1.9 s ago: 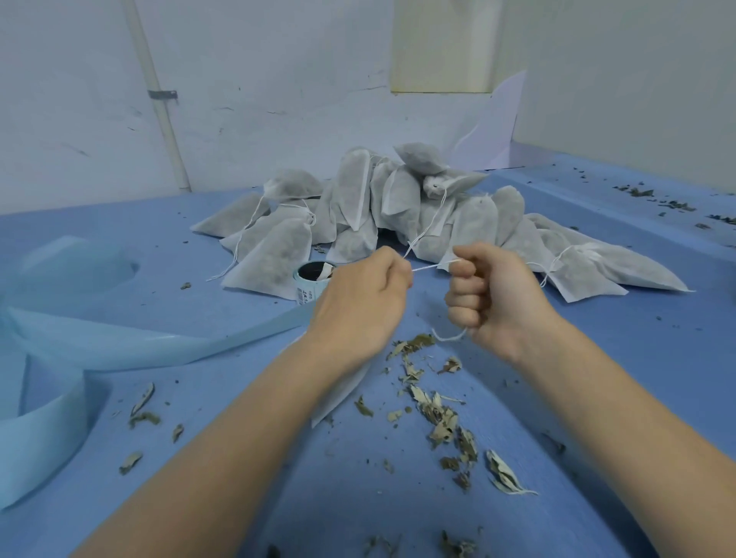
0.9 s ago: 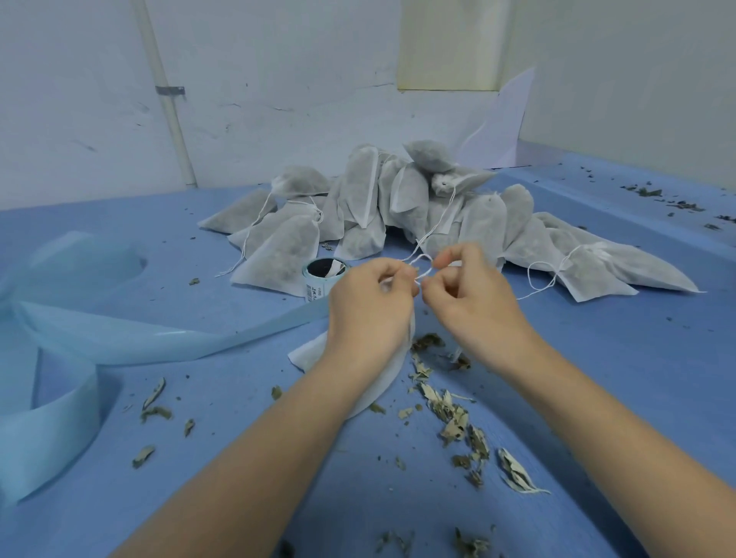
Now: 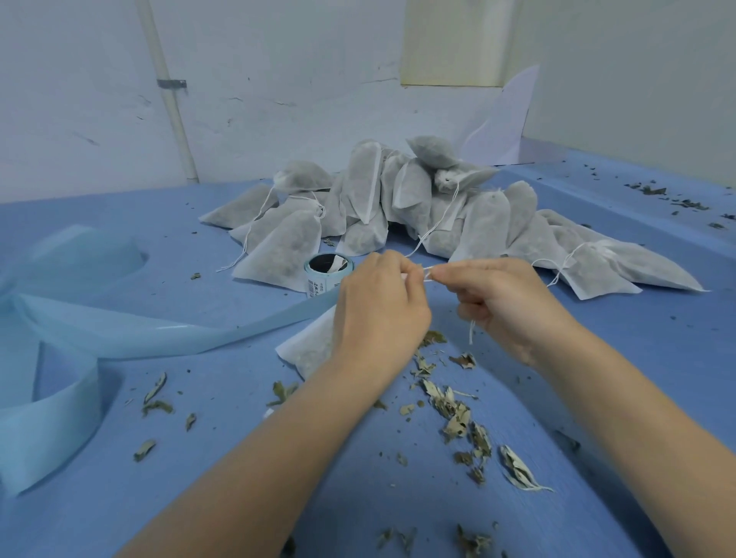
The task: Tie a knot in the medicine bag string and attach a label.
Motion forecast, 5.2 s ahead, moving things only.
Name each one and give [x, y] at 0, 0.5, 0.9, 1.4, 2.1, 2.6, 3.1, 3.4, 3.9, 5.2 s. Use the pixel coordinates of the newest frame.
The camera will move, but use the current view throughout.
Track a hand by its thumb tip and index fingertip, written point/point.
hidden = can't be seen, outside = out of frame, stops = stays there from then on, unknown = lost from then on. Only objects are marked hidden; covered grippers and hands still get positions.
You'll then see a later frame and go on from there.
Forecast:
white herb-filled drawstring bag: [316, 347] [320, 347] [312, 346] [322, 341] [437, 360] [455, 298] [427, 288] [412, 270] [315, 235] [327, 240]
label roll with trailing blue backing strip: [325, 276] [325, 276] [325, 276] [325, 276] [325, 276] [325, 276] [325, 276] [325, 276] [321, 279] [335, 291]
left hand: [417, 262]/[415, 276] [413, 268]/[427, 254] [416, 270]/[410, 275] [425, 247]/[433, 251] [393, 238]/[398, 240] [451, 286]/[455, 286] [419, 261]/[424, 269] [393, 245]/[391, 253] [278, 208]/[270, 220] [301, 212]/[294, 219]
right hand: [429, 273]/[422, 276] [431, 272]/[418, 275] [425, 270]/[418, 278] [433, 248]/[419, 260] [427, 244]/[430, 248] [488, 213]/[491, 217] [430, 270]/[431, 269] [456, 233]/[440, 227] [344, 288]/[346, 260] [352, 294]/[356, 272]

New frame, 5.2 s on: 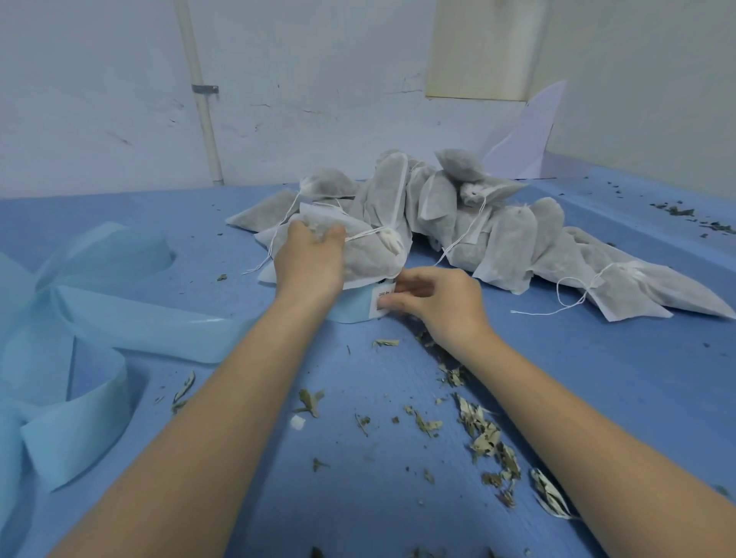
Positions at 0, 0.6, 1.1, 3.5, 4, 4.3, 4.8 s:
white herb-filled drawstring bag: [354, 249] [355, 249] [362, 234] hidden hidden hidden hidden
white herb-filled drawstring bag: [679, 290] [679, 290] [679, 290] [679, 290] [679, 290] [679, 290] [640, 303]
label roll with trailing blue backing strip: [362, 300] [362, 301] [361, 285] stops
left hand: [331, 220]/[323, 226] [328, 220]/[317, 226] [349, 208]/[339, 213] unknown
right hand: [377, 303]/[381, 281] [376, 296]/[389, 300] [374, 300]/[391, 291] [447, 221]/[432, 227] [554, 234]/[545, 238] [558, 245]/[543, 246] [553, 272]/[541, 271]

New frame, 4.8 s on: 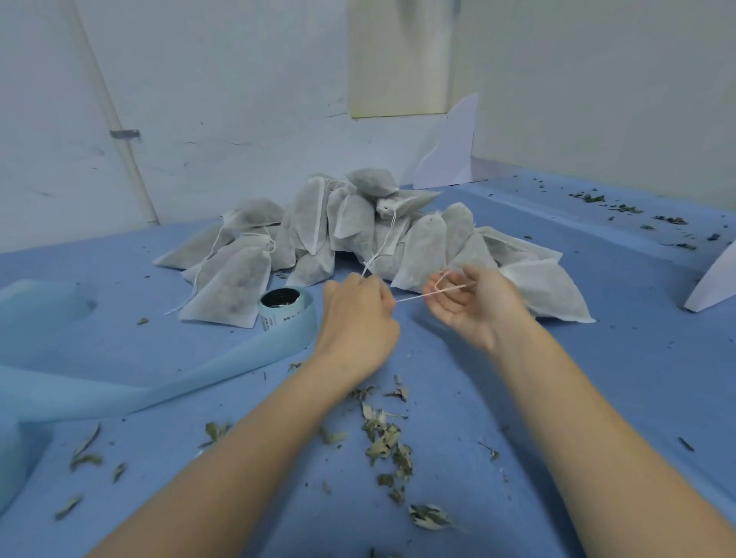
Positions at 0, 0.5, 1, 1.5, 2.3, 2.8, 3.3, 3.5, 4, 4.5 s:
white herb-filled drawstring bag: [543, 290] [465, 276] [386, 301] [331, 383] [312, 396] [330, 386] [340, 382] [341, 382] [337, 389] [340, 396]
left hand: [369, 305]/[388, 311] [371, 299]/[378, 254] [398, 313]/[388, 293] [379, 294]/[357, 301] [357, 272]/[360, 294] [355, 271]/[350, 283] [343, 281]/[353, 296] [335, 282]/[349, 295] [356, 284]/[370, 291] [339, 279]/[352, 296]
right hand: [455, 273]/[442, 274] [392, 285]/[376, 313] [396, 320]/[415, 355] [408, 275]/[381, 258] [375, 286]/[378, 298] [373, 289]/[355, 268] [365, 304]/[327, 272] [363, 297]/[365, 286] [355, 289]/[365, 307] [359, 288]/[348, 298]

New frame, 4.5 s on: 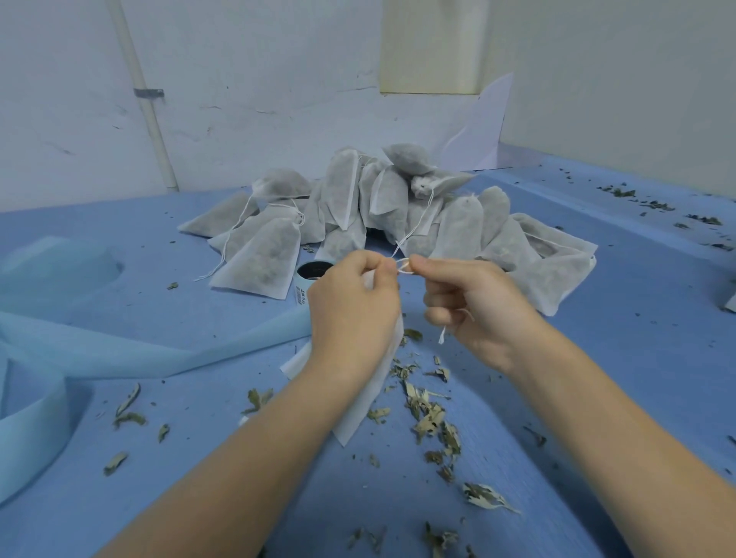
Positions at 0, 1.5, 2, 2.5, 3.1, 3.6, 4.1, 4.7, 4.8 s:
white herb-filled drawstring bag: [368, 374] [403, 369] [437, 308] [404, 297] [326, 251] [306, 257] [319, 258] stops
label roll with trailing blue backing strip: [308, 282] [308, 282] [308, 282] [308, 282] [308, 282] [310, 293] [306, 300] [318, 302] [318, 302]
left hand: [387, 253]/[399, 272] [357, 231]/[370, 239] [413, 255]/[373, 262] [386, 239]/[406, 266] [308, 225]/[307, 228] [288, 232]/[283, 230] [298, 225]/[291, 228] [294, 228]/[286, 237] [292, 228]/[284, 239]
right hand: [406, 264]/[396, 273] [395, 249]/[400, 264] [478, 227]/[491, 244] [412, 254]/[412, 254] [387, 268]/[374, 256] [313, 307]/[314, 272] [309, 305]/[321, 266] [342, 298]/[347, 282] [341, 297]/[348, 286]

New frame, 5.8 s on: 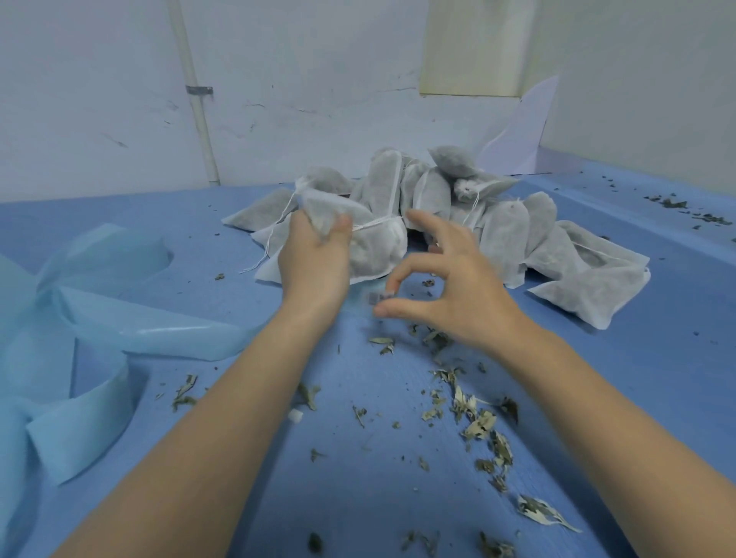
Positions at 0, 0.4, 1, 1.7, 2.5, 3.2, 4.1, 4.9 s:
white herb-filled drawstring bag: [361, 242] [405, 257] [409, 263] [379, 237] hidden hidden hidden hidden
white herb-filled drawstring bag: [598, 292] [598, 292] [598, 292] [598, 292] [598, 292] [635, 294] [498, 300] [384, 326]
white barcode label: [378, 299] [409, 254] [419, 260] [388, 220] hidden hidden hidden hidden
left hand: [341, 211]/[332, 217] [398, 235]/[399, 228] [421, 284]/[420, 247] [338, 213]/[357, 232] [478, 279]/[490, 288] [534, 274]/[548, 288] [453, 231]/[458, 276] [529, 288]/[507, 272]
right hand: [370, 311]/[383, 298] [399, 254]/[412, 250] [413, 227]/[423, 225] [382, 229]/[408, 218] [466, 214]/[449, 224] [538, 228]/[516, 236] [514, 242]/[546, 307] [497, 248]/[499, 265]

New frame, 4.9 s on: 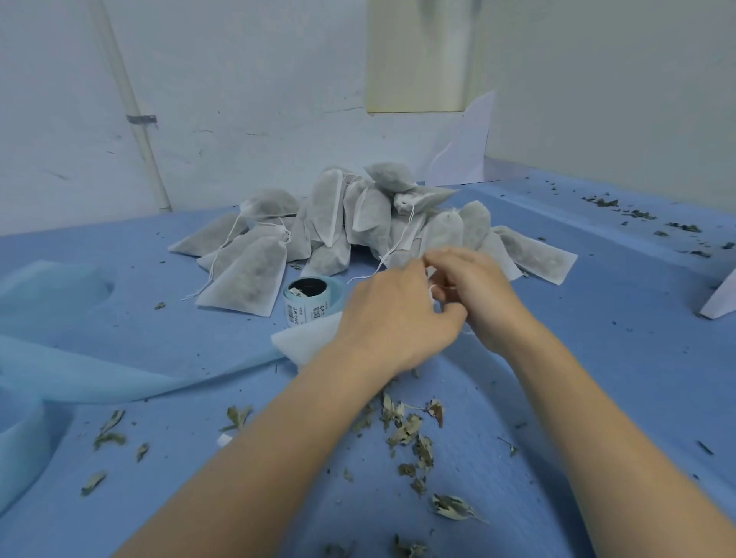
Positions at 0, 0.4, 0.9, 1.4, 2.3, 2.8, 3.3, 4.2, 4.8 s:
white herb-filled drawstring bag: [316, 342] [306, 353] [328, 374] [312, 370] [354, 360] [288, 358] [296, 367] [293, 363] [340, 361]
left hand: [447, 295]/[431, 281] [420, 269]/[410, 283] [391, 260]/[403, 267] [393, 259]/[393, 271] [365, 254]/[381, 264] [390, 262]/[394, 268] [380, 271]/[384, 286] [387, 267]/[380, 272] [390, 241]/[401, 253]
right hand: [421, 258]/[421, 274] [419, 254]/[424, 294] [430, 271]/[421, 263] [407, 278]/[378, 241] [382, 277]/[379, 289] [402, 259]/[406, 277] [395, 280]/[392, 285] [398, 275]/[402, 279] [396, 247]/[387, 255]

